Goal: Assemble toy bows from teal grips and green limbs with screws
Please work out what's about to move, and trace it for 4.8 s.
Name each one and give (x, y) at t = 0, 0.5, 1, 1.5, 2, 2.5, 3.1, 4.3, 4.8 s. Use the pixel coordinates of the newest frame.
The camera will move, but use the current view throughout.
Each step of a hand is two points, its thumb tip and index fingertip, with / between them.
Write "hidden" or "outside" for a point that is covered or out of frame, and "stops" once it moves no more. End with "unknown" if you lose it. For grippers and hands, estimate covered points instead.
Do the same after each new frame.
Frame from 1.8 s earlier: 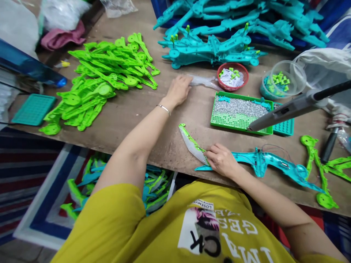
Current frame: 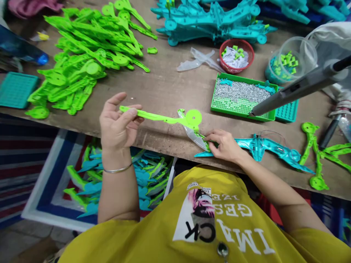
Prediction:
teal bow grip: (258, 147) (256, 146) (256, 146) (256, 146) (256, 146) (256, 146) (264, 145) (268, 138) (272, 136)
green limb cover: (165, 119) (197, 129) (191, 127) (191, 128) (190, 127) (190, 126) (193, 125) (197, 127) (207, 128)
translucent blade insert: (194, 137) (192, 136) (188, 132) (189, 133) (190, 135) (189, 134) (190, 130) (197, 136) (204, 133)
left hand: (142, 110)/(125, 95) (185, 110)/(182, 104) (173, 104)/(175, 99) (182, 111)/(179, 104) (182, 111)/(179, 106) (183, 113)/(181, 114) (210, 140)/(202, 135) (201, 123)/(196, 124) (194, 100)/(193, 106)
right hand: (210, 143)/(203, 143) (206, 145)/(203, 134) (201, 137)/(198, 134) (198, 137)/(199, 138) (190, 131)/(190, 124) (190, 131)/(188, 121) (188, 129)/(190, 129) (214, 145)/(210, 140) (220, 142)/(216, 139)

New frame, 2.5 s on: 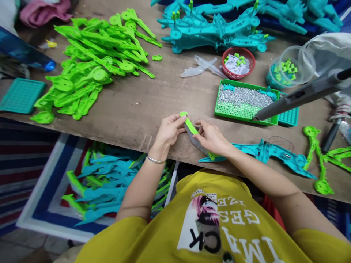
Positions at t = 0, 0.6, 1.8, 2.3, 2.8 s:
teal bow grip: (263, 151) (269, 149) (273, 142) (276, 140) (276, 140)
green limb cover: (195, 131) (198, 129) (202, 132) (211, 132) (211, 128)
translucent blade insert: (194, 139) (195, 134) (202, 140) (208, 137) (209, 133)
left hand: (189, 118)/(186, 119) (215, 144)/(206, 139) (207, 127)/(200, 129) (199, 105)/(197, 111) (199, 110)/(191, 105)
right hand: (195, 135)/(193, 125) (193, 133)/(195, 133) (220, 150)/(214, 145) (225, 146)/(220, 143) (227, 136)/(224, 131)

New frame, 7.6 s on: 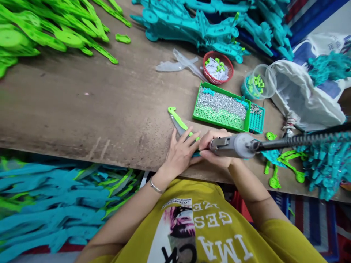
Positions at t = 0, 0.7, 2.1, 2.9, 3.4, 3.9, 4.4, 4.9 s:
teal bow grip: (244, 155) (245, 142) (244, 144) (245, 142) (241, 142) (240, 143) (245, 144) (226, 150)
green limb cover: (185, 127) (187, 129) (186, 129) (186, 128) (184, 126) (183, 126) (187, 128) (163, 134)
translucent blade insert: (179, 129) (184, 133) (182, 133) (183, 132) (181, 131) (180, 131) (184, 132) (160, 139)
grey electric screwdriver: (231, 145) (248, 101) hidden (240, 90) (235, 80) (178, 71) (245, 91) (254, 118)
left hand: (201, 154)/(205, 139) (206, 154)/(213, 143) (207, 154)/(213, 143) (206, 154)/(213, 143) (208, 154)/(212, 144) (208, 155)/(212, 146) (209, 152)/(211, 142) (189, 161)/(196, 141)
right hand: (200, 157)/(202, 148) (223, 98)/(226, 98) unknown

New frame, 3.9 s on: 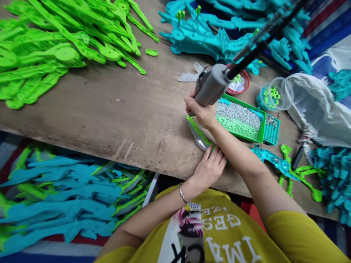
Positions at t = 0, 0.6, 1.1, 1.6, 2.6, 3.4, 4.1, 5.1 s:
teal bow grip: (256, 154) (260, 155) (235, 158) (214, 154) (229, 157) (222, 153) (222, 154) (213, 154)
green limb cover: (201, 134) (203, 135) (180, 140) (165, 148) (163, 146) stops
translucent blade insert: (198, 139) (201, 140) (179, 145) (166, 156) (164, 153) stops
grey electric screwdriver: (210, 88) (272, 109) (276, 133) (293, 125) stops
green limb half: (290, 183) (290, 183) (290, 183) (287, 177) (287, 175) (281, 165) (277, 180) (290, 187)
left hand: (222, 163)/(226, 154) (222, 160)/(224, 150) (203, 168)/(212, 148) (201, 166)/(215, 153) (273, 165)/(270, 166) (261, 158)/(259, 157) (268, 163)/(266, 164) (232, 161)/(231, 160)
right hand: (183, 96)/(188, 100) (226, 112)/(230, 103) (234, 140)/(247, 119) (295, 178)/(289, 171) (287, 181)/(289, 174) (278, 166)/(277, 159) (262, 177)/(266, 174) (280, 181)/(276, 184)

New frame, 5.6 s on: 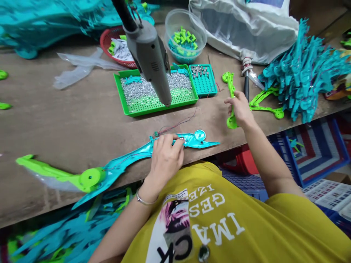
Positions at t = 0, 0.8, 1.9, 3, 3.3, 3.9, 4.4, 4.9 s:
teal bow grip: (154, 148) (157, 148) (138, 152) (133, 152) (133, 152) (134, 153) (121, 152) (121, 152)
green limb half: (232, 106) (214, 124) (200, 128) (199, 125) (199, 125) (196, 134) (189, 137) (190, 137)
left hand: (182, 144)/(184, 142) (203, 147)/(199, 128) (185, 152)/(186, 144) (185, 123)/(182, 123) (187, 124)/(186, 124) (193, 145)/(188, 133) (181, 147)/(183, 140) (181, 147)/(183, 141)
right hand: (226, 98)/(229, 92) (213, 118)/(219, 115) (219, 91)/(212, 92) (194, 132)/(187, 129) (192, 127)/(197, 121) (195, 131)/(193, 117) (190, 135)/(184, 127) (191, 135)/(182, 131)

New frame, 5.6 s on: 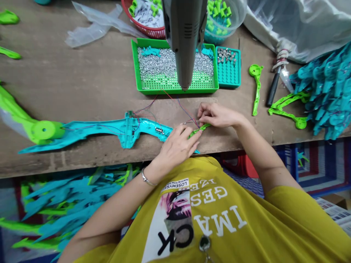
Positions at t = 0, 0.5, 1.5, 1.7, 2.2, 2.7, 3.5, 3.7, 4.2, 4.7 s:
left hand: (196, 142)/(202, 132) (196, 141)/(202, 132) (194, 119)/(198, 117) (195, 125)/(193, 128) (190, 138)/(194, 136) (184, 137)/(189, 135) (188, 134)/(186, 140) (182, 139)/(184, 140) (171, 130)/(169, 134) (170, 127)/(171, 134)
right hand: (201, 121)/(200, 118) (196, 121)/(196, 113) (205, 121)/(199, 121) (208, 125)/(202, 124) (199, 129)/(199, 125) (196, 129)/(198, 127) (198, 128)/(194, 118) (198, 130)/(186, 133) stops

